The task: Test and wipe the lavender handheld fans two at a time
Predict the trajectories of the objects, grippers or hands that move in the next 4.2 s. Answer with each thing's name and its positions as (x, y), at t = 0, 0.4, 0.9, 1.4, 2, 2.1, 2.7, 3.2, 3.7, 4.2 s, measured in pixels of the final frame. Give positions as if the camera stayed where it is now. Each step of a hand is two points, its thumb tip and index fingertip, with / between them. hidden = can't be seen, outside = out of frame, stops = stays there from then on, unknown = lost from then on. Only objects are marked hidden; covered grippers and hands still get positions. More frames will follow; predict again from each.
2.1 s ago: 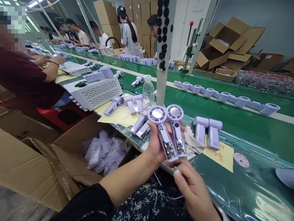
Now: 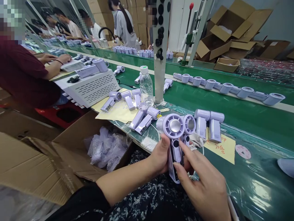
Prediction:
lavender handheld fan: (175, 146) (174, 145) (176, 147) (176, 148) (164, 130) (169, 126) (181, 137) (180, 139) (173, 137) (177, 134)
lavender handheld fan: (187, 136) (186, 135) (190, 137) (189, 139) (207, 146) (209, 146) (211, 148) (215, 151) (213, 156) (211, 154)
left hand: (161, 134)/(189, 146) (162, 136)/(186, 146) (163, 135)/(189, 145) (163, 136)/(183, 150) (166, 133)/(170, 126) (168, 131)/(173, 128) (190, 152)/(186, 138) (188, 155)/(187, 139) (182, 145)/(182, 134) (185, 142)/(181, 134)
right hand: (178, 159)/(177, 143) (178, 162)/(172, 149) (181, 162)/(178, 146) (185, 159)/(181, 151) (190, 164)/(194, 152) (194, 157)/(197, 150) (206, 156)/(200, 148) (210, 160)/(202, 152) (210, 158)/(200, 155) (208, 158)/(198, 155)

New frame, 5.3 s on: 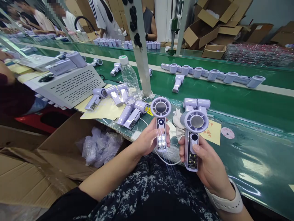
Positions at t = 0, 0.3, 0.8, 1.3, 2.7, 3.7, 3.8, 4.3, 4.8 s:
lavender handheld fan: (161, 123) (161, 123) (161, 127) (162, 128) (163, 130) (154, 140) stops
lavender handheld fan: (194, 138) (193, 138) (194, 138) (192, 139) (189, 141) (174, 131) stops
left hand: (167, 129)/(167, 121) (166, 129)/(167, 122) (166, 143)/(172, 126) (168, 146)/(170, 127) (167, 145)/(172, 128) (151, 152)/(161, 142) (151, 154)/(161, 142) (154, 157)/(163, 143) (151, 154)/(164, 143)
right hand: (191, 141)/(183, 142) (192, 142)/(183, 142) (189, 147)/(183, 140) (189, 147)/(183, 141) (185, 151)/(179, 139) (177, 140)/(183, 138) (177, 140)/(184, 139) (177, 141)/(185, 140) (178, 141)/(193, 137)

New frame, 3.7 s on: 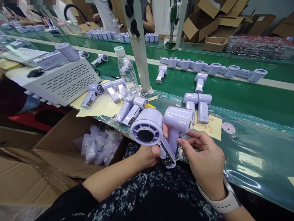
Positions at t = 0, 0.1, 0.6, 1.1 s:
right hand: (179, 137)/(184, 134) (178, 137)/(185, 135) (179, 138)/(187, 136) (180, 137)/(195, 133)

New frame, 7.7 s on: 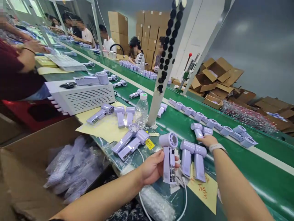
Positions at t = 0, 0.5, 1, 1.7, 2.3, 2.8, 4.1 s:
lavender handheld fan: (169, 157) (160, 142) (145, 124) (173, 174) (178, 187) (180, 175) (180, 184)
pair of lavender handheld fans: hidden (219, 176) (215, 175) (206, 177) (207, 180) stops
left hand: (166, 152)/(171, 155) (169, 154)/(173, 157) (153, 127)/(170, 141) (168, 166)/(182, 193) (188, 216)/(185, 178) (180, 175)/(183, 163) (190, 202)/(173, 160)

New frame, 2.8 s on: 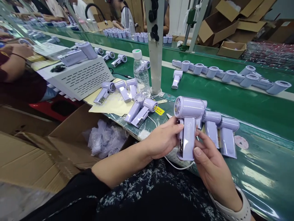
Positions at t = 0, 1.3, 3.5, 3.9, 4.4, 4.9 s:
lavender handheld fan: (189, 126) (189, 132) (176, 98) (188, 110) (168, 119) (166, 119)
lavender handheld fan: hidden hidden (185, 98) (202, 111) (184, 113) (180, 110)
white charging cable: (178, 168) (178, 168) (178, 168) (181, 169) (182, 188) (171, 189)
left hand: (188, 124)/(192, 115) (200, 141)/(180, 115) (173, 86)/(185, 95) (181, 92)/(195, 109) (145, 103)/(177, 119) (145, 113)/(175, 123)
right hand: (194, 146)/(193, 129) (194, 147)/(183, 136) (189, 114)/(183, 103) (198, 137)/(194, 138) (186, 155)/(181, 150) (179, 150)/(173, 161)

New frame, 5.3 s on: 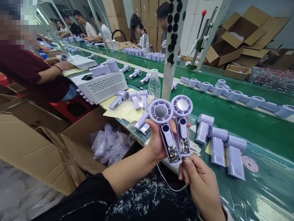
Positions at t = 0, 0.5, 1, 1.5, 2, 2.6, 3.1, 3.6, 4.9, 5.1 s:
lavender handheld fan: (165, 129) (164, 123) (179, 161) (174, 161) (185, 160) (185, 134) (198, 140) (188, 140) (187, 137) (186, 142)
lavender handheld fan: (183, 124) (177, 119) (191, 170) (186, 171) (200, 134) (228, 156) (224, 159) (218, 159) (216, 160) (212, 162)
white charging cable: (173, 189) (191, 182) stops
white wiping cloth: (194, 142) (194, 142) (197, 138) (187, 135) (160, 149) (201, 150) stops
left hand: (150, 116)/(176, 133) (150, 113)/(171, 124) (177, 137)/(183, 171) (175, 138)/(178, 170) (172, 162)/(176, 145) (194, 153)/(190, 136) (208, 159)/(200, 146) (199, 150)/(192, 140) (196, 147)/(188, 138) (193, 142)/(184, 137)
right hand: (183, 154)/(183, 175) (201, 147)/(198, 153) (200, 142)/(193, 139) (183, 129)/(178, 136) (182, 158)/(180, 140) (222, 165)/(215, 156) (219, 166)/(210, 158) (218, 163)/(207, 160) (221, 158)/(206, 160) (221, 156)/(204, 155)

